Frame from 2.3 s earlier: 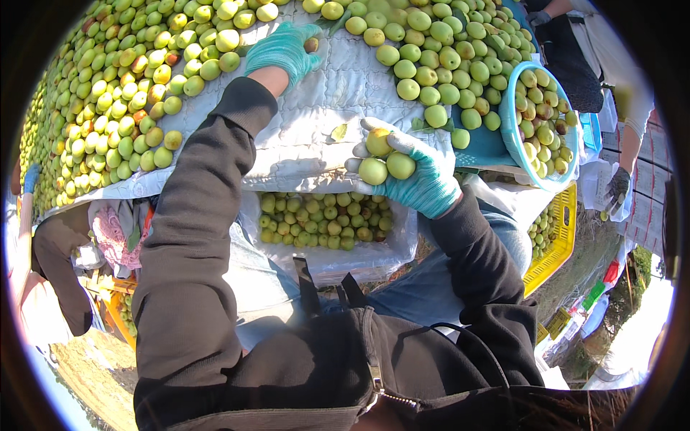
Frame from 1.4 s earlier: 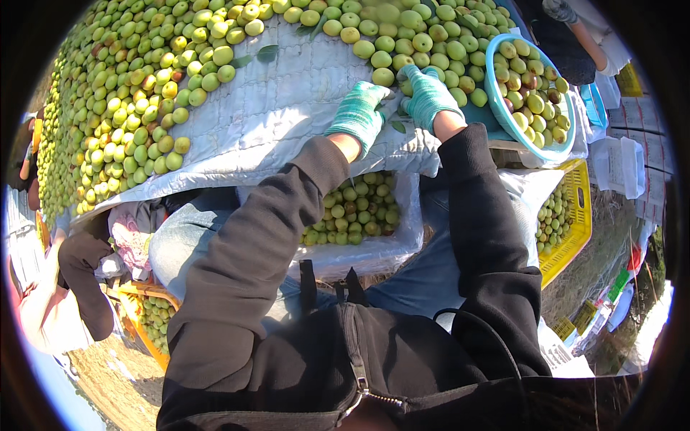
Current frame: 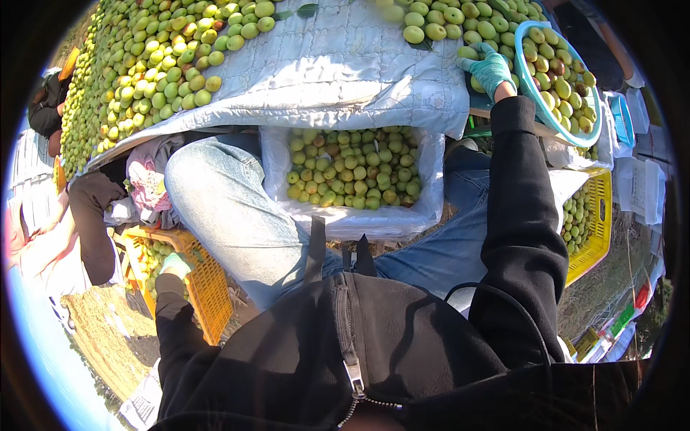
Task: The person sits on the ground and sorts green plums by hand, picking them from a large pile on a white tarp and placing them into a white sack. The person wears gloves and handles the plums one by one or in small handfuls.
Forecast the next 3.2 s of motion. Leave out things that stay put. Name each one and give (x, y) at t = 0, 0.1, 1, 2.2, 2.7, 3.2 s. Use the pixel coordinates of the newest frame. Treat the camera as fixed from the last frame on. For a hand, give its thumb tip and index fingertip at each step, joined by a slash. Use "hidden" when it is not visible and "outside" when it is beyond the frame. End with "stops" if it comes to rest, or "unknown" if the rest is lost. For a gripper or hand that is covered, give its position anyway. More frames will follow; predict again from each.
handful of large green plums: (472, 67) (483, 75) hidden (393, 11) (382, 16) (380, 23)
left hand: (186, 246)/(183, 243) (177, 242)/(179, 238) (324, 21)/(317, 12) outside outside outside
right hand: (457, 61)/(473, 46) (461, 49)/(474, 43) (359, 88)/(358, 71) outside/(393, 3) (406, 4)/(382, 10) (387, 16)/(369, 13)

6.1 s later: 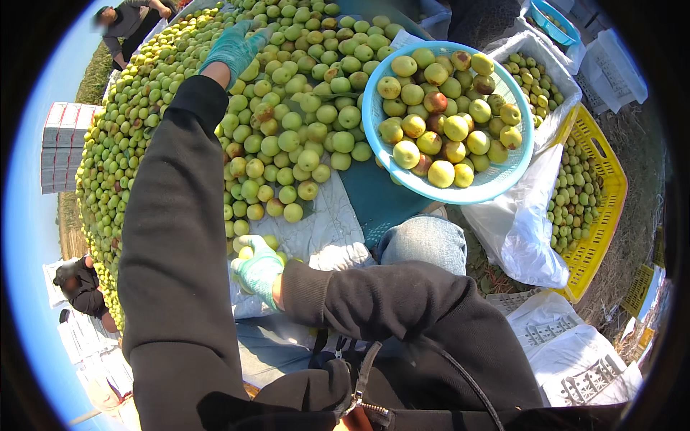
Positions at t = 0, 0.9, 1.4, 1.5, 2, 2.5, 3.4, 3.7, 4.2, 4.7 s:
handful of large green plums: hidden (280, 289) (268, 298) (264, 300) (273, 276) (361, 308) hidden hidden hidden hidden
handful of yellowish plums: hidden (238, 87) (293, 163) (295, 163) (229, 291) hidden hidden hidden hidden hidden
yellow-green plum: hidden hidden hidden hidden hidden hidden (294, 261) (299, 259) (290, 272) (281, 286)
handful of blushed green plums: hidden hidden hidden hidden hidden hidden hidden hidden (306, 227) (304, 272)
left hand: (278, 33)/(268, 23) (241, 92)/(237, 77) (287, 166)/(291, 147) (293, 176)/(296, 150) (224, 267)/(240, 268) (311, 307)/(297, 295) (296, 296)/(291, 283) (306, 263)/(293, 251) (292, 245)/(285, 213) (277, 265)/(286, 247)

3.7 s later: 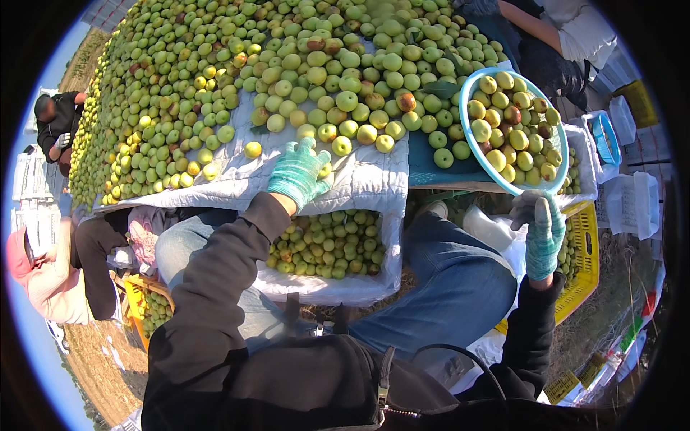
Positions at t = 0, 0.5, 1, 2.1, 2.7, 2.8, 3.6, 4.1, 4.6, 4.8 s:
yellow-green plum: (323, 169) (309, 175) (293, 182) (274, 211) (274, 233) hidden hidden hidden hidden hidden
handful of blushed green plums: hidden (348, 144) (334, 176) (299, 216) (301, 219) (304, 218) (322, 127) (309, 139) (295, 195) (299, 212)
yellow-green plum: (253, 150) (253, 150) (253, 150) (253, 150) (253, 150) (253, 150) (295, 146) (275, 172) (253, 203) (249, 218)
red-blushed plum: hidden hidden (256, 118) (256, 118) (256, 118) (256, 118) (256, 118) (267, 121) (270, 212) (265, 217)
left hand: (326, 177)/(321, 160) (324, 153)/(337, 122) (309, 157)/(324, 148) (271, 221)/(288, 197) (270, 205)/(278, 188) (255, 179)/(256, 158) (297, 155)/(296, 131) (275, 131)/(266, 112) (269, 228)/(280, 201) (267, 235)/(275, 206)
right hand: (539, 208)/(524, 203) (340, 158)/(350, 123) (319, 156)/(322, 146) (298, 237)/(291, 204) (297, 238)/(292, 205) (299, 236)/(296, 203) (305, 140)/(309, 118) (310, 147)/(300, 126) (291, 222)/(283, 177) (296, 240)/(285, 192)

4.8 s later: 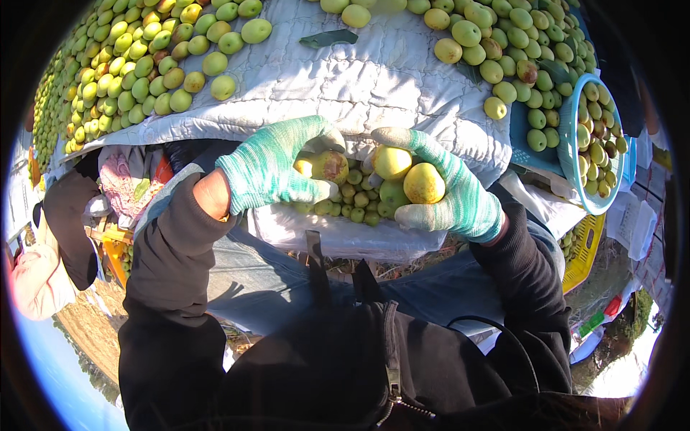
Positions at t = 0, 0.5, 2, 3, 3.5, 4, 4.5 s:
handful of blushed green plums: (406, 179) (411, 186) (651, 268) hidden hidden hidden hidden
red-blushed plum: (329, 167) (327, 149) hidden hidden hidden hidden hidden
three green plums: hidden hidden hidden (351, 88) (342, 181) hidden hidden
left hand: (329, 194)/(338, 148) (333, 179)/(339, 131) (274, 3)/outside (323, 36)/(373, 53) (373, 153)/(378, 152) (359, 48)/(358, 25) outside
right hand: (400, 222)/(377, 140) (418, 233)/(381, 139) (652, 267)/(653, 269) (498, 34)/(506, 9) (430, 167)/(422, 137) (387, 27)/(389, 19) (345, 12)/outside

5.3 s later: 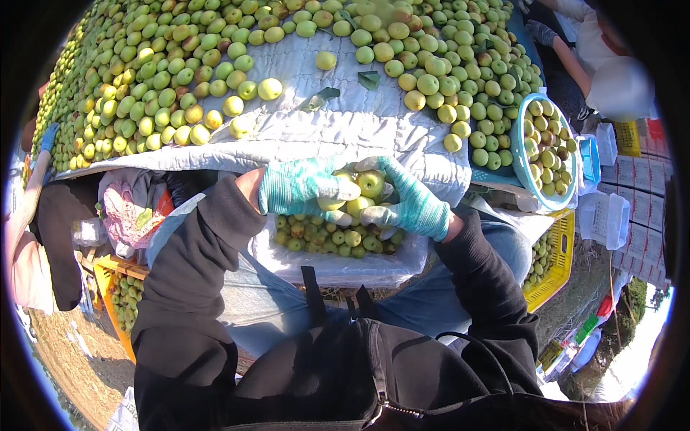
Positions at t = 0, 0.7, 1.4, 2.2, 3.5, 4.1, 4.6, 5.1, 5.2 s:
handful of yellow-green plums: (334, 194) (119, 261) hidden hidden hidden hidden hidden hidden hidden
handful of green and reddish plums: hidden (402, 23) (327, 120) (285, 83) hidden hidden hidden hidden hidden
left hand: (343, 212)/(366, 180) (108, 262)/(112, 254) (255, 125)/(259, 88) (261, 108)/(252, 97) (307, 235)/(316, 226) (300, 230)/(308, 207) (355, 219)/(357, 208) (393, 114)/(414, 87) (395, 107)/(406, 73)
right hand: (361, 216)/(356, 169) (382, 26)/(402, 23) (312, 78)/(312, 90) (286, 99)/(290, 75) (368, 232)/(365, 219) (368, 245)/(366, 220) (415, 217)/(414, 205) (432, 133)/(440, 104) (433, 135)/(441, 108)

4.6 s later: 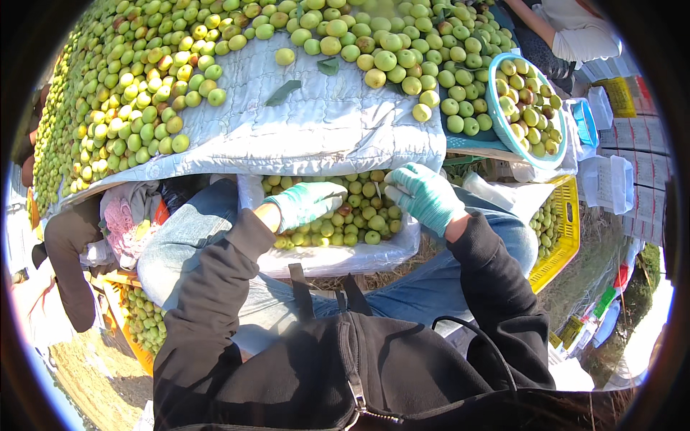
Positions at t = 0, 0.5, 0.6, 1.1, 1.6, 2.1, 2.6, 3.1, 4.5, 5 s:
handful of yellow-green plums: hidden (363, 59) (352, 68) (318, 120) (300, 167) (320, 183) hidden hidden hidden hidden
handful of green plums: hidden (405, 92) (406, 97) (400, 125) (359, 168) (346, 193) (368, 129) hidden hidden hidden
handful of green plums: hidden hidden hidden hidden hidden hidden hidden (302, 53) (314, 194) hidden
handful of large green plums: hidden hidden hidden hidden hidden hidden hidden (318, 51) (352, 181) (572, 182)
left hand: (336, 204)/(339, 193) (361, 96)/(377, 67) (360, 89)/(365, 55) (282, 91)/(314, 92) (327, 177)/(327, 142) (334, 193)/(339, 161) (345, 124)/(357, 106) (301, 63)/(310, 42) (319, 220)/(331, 172) (273, 132)/(294, 132)
right hand: (394, 193)/(393, 181) (403, 109)/(408, 79) (404, 111)/(409, 83) (395, 126)/(385, 111) (365, 129)/(331, 155) (353, 150)/(330, 176) (371, 119)/(367, 126) (329, 57)/(324, 41) (331, 204)/(322, 164) (569, 178)/(570, 170)

